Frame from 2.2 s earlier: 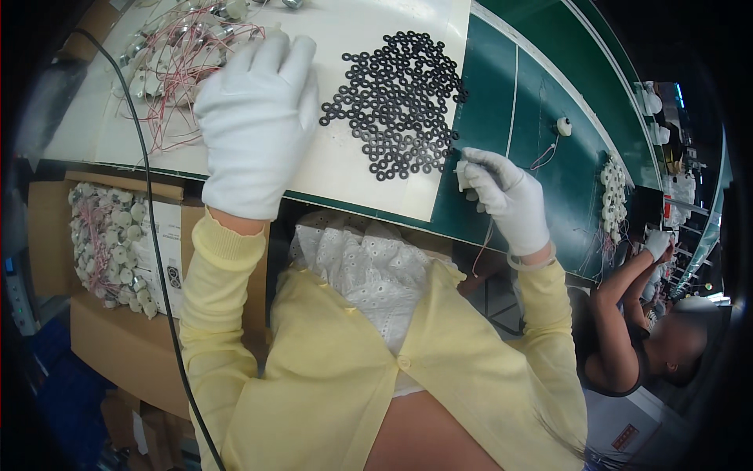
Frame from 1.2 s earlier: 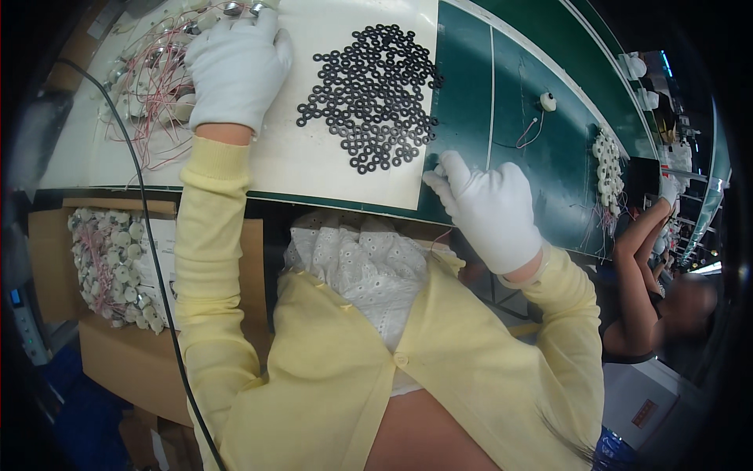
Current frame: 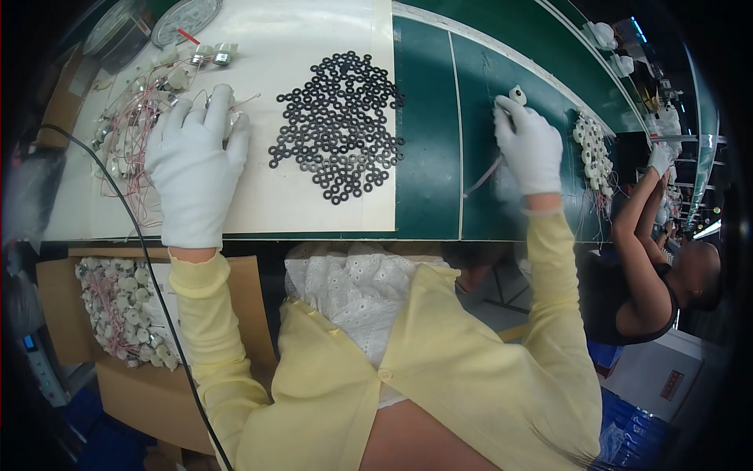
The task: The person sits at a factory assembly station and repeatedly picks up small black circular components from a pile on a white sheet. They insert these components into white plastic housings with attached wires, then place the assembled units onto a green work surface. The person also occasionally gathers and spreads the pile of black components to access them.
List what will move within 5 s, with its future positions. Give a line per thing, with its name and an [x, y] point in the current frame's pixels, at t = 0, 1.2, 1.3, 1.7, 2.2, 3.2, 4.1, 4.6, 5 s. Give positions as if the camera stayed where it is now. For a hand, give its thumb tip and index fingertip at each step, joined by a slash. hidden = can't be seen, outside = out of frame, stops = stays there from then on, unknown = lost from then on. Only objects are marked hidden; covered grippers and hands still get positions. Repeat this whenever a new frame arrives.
white plastic motor housing with wires: hidden [90, 141] [105, 148] [167, 177] [238, 209] [260, 221] [262, 219] [446, 194] [459, 165]
small black rubber ring: hidden hidden hidden hidden hidden [265, 199] [270, 209] [449, 191] hidden
left hand: [234, 119]/[225, 86] [117, 117]/[87, 98] unknown
right hand: [499, 109]/[501, 104] [583, 212]/[601, 175] [586, 213]/[600, 177] [509, 186]/[517, 148] [500, 174]/[499, 144] [494, 175]/[490, 146] [418, 222]/[421, 152] [433, 195]/[443, 176] [438, 182]/[452, 159]

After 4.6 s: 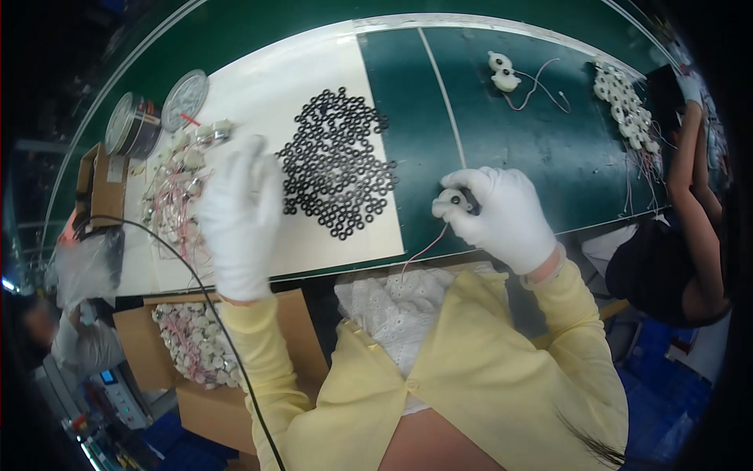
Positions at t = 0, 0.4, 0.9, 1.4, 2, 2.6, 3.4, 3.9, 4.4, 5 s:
white plastic motor housing with wires: [451, 205] [463, 169] [497, 158] [497, 159] [543, 139] [532, 91] [520, 69] stops
white plastic motor housing with wires: hidden hidden hidden [199, 157] [146, 196] [92, 251] [271, 259] hidden hidden hidden
small black rubber ring: [455, 200] hidden hidden hidden [542, 133] [531, 84] [517, 61] stops
left hand: [267, 164]/[259, 141] [235, 167]/[223, 165] [237, 173]/[225, 167] [211, 147]/[195, 127] [96, 193]/[81, 182] [74, 261]/[66, 219] [282, 245]/[270, 237] [287, 245]/[277, 230] [295, 249]/[295, 244] [272, 240]/[263, 225]
right hand: [441, 208]/[448, 186] [446, 192]/[456, 163] [510, 178]/[490, 150] [478, 165]/[495, 138] [546, 156]/[537, 122] [540, 106]/[545, 101] [493, 197]/[477, 169] [478, 190]/[464, 161] [475, 191]/[461, 163] [471, 200]/[454, 173]

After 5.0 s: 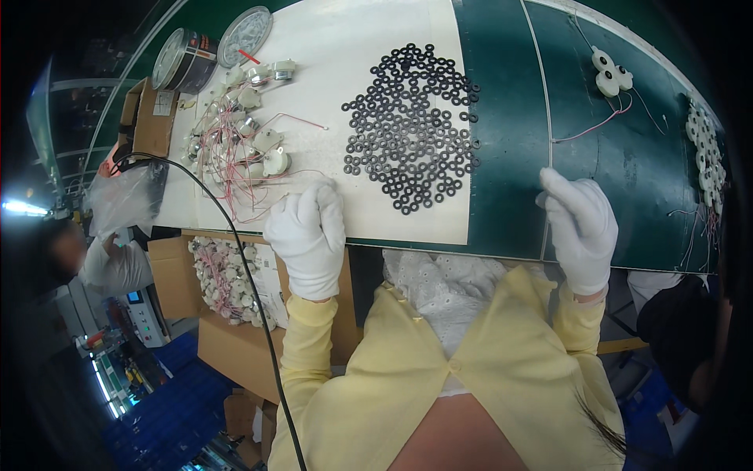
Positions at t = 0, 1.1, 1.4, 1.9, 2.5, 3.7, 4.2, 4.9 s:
white plastic motor housing with wires: hidden [331, 176] [337, 176] [333, 201] [373, 237] [623, 105] stops
white plastic motor housing with wires: [284, 71] [284, 71] [284, 71] [284, 71] [284, 71] [284, 71] [301, 68] [334, 200]
small black rubber ring: hidden hidden hidden hidden [382, 230] [625, 95] stops
left hand: [327, 195]/[321, 178] [323, 181]/[317, 157] [332, 180]/[325, 158] [327, 204]/[325, 183] [339, 221]/[367, 190] [368, 238]/[382, 206] [292, 66]/[287, 55] [321, 184]/[323, 180]
right hand: [550, 206]/[541, 174] [545, 206]/[534, 178] [548, 207]/[534, 177] [547, 206]/[533, 177] [401, 275]/[416, 164] [635, 120]/[638, 94] [623, 150]/[630, 113] [624, 157]/[623, 126]

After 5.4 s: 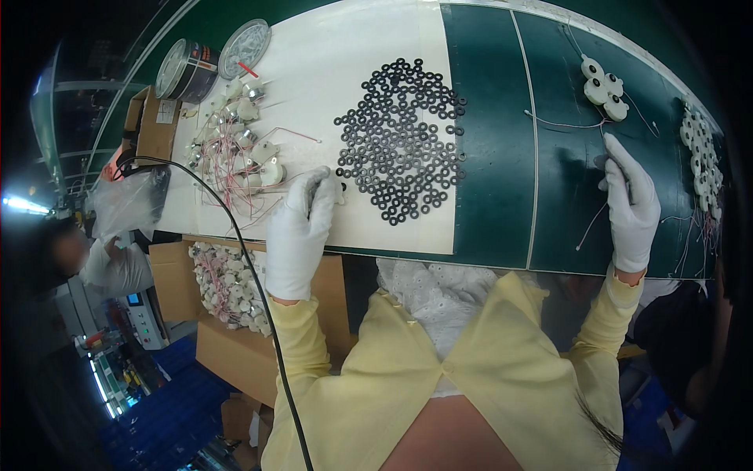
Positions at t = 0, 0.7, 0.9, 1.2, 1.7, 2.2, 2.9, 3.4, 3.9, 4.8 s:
white plastic motor housing with wires: [333, 191] [340, 220] [342, 217] [307, 245] [593, 208] [637, 134] [630, 115] stops
white plastic motor housing with wires: hidden hidden hidden hidden hidden hidden hidden [287, 173] [297, 175] [61, 325]
small black rubber ring: [342, 186] [323, 215] [316, 225] [306, 241] [517, 164] [641, 129] [630, 107] stops
left hand: [329, 187]/[323, 174] [341, 220]/[330, 207] [341, 215]/[332, 200] [278, 234]/[315, 208] [304, 159]/[295, 131] [272, 147]/[257, 135] [264, 153]/[256, 137] [285, 173]/[271, 164] [301, 169]/[279, 154] [59, 362]/[58, 320]
right hand: [610, 167]/[606, 135] [612, 167]/[610, 135] [614, 168]/[612, 137] [555, 248]/[584, 176] [558, 200]/[576, 143] [629, 143]/[629, 111] [648, 129]/[651, 99] [617, 176]/[628, 133] [577, 181]/[585, 134] [554, 177]/[550, 147]

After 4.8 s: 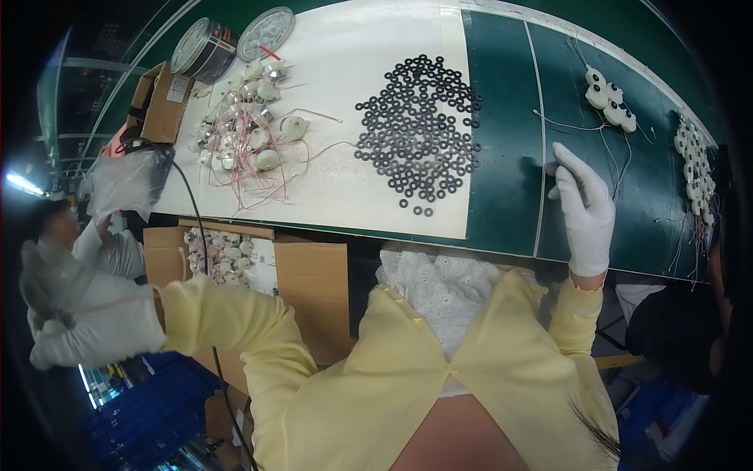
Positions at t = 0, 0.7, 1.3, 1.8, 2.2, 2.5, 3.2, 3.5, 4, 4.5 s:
white plastic motor housing with wires: [47, 288] [371, 215] [376, 216] [385, 221] [375, 226] [356, 235] [637, 166] [627, 145] [623, 136] [623, 136]
white plastic motor housing with wires: [294, 127] [294, 127] [294, 127] [294, 127] [294, 127] [294, 127] [285, 118] [281, 115] [303, 150] [320, 164]
small black rubber ring: [404, 203] [404, 203] [404, 203] [385, 214] [370, 223] [358, 230] [638, 162] [624, 138] [620, 130] [621, 131]
left hand: [41, 330]/[45, 282] [373, 213]/[367, 196] [381, 219]/[375, 198] [382, 223]/[383, 203] [376, 228]/[368, 211] [325, 216]/[359, 201] [292, 133]/[282, 115] [295, 133]/[285, 114] [313, 146]/[295, 138] [190, 205]/[188, 191]
right hand: [558, 173]/[555, 145] [551, 181]/[547, 151] [547, 183]/[543, 154] [544, 183]/[541, 156] [545, 183]/[541, 155] [504, 222]/[508, 169] [615, 168]/[627, 141] [617, 159]/[627, 134] [620, 139]/[625, 128] [628, 140]/[637, 123]

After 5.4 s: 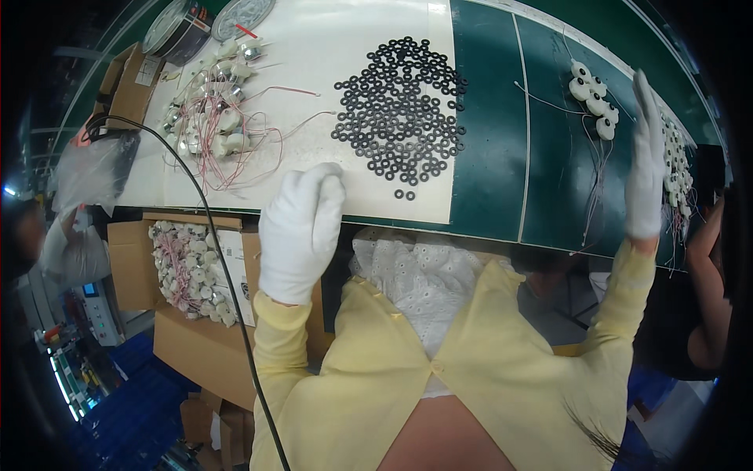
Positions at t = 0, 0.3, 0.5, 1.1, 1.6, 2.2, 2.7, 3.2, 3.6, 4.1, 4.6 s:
white plastic motor housing with wires: [331, 180] [348, 201] [350, 208] [375, 194] [375, 205] [379, 200] [383, 228] [654, 193] [613, 97] [606, 96] [606, 96]
small black rubber ring: [399, 194] [399, 194] [399, 194] [399, 194] hidden hidden [379, 226] [551, 127] [614, 93] [606, 89] [606, 89]
left hand: [338, 191]/[330, 173] [338, 201]/[339, 169] [349, 205]/[349, 179] [373, 204]/[374, 173] [365, 213]/[366, 196] [370, 207]/[370, 190] [335, 205]/[363, 177] [424, 313]/[456, 271] [409, 296]/[431, 256] [355, 230]/[376, 184] [261, 49]/[244, 53]
right hand: [627, 113]/[630, 69] [520, 224]/[535, 169] [488, 213]/[494, 170] [470, 235]/[470, 190] [469, 234]/[470, 194] [463, 224]/[461, 189] [391, 256]/[390, 204] [617, 203]/[615, 162] [616, 111]/[600, 79] [631, 110]/[623, 86] [633, 174]/[626, 139]

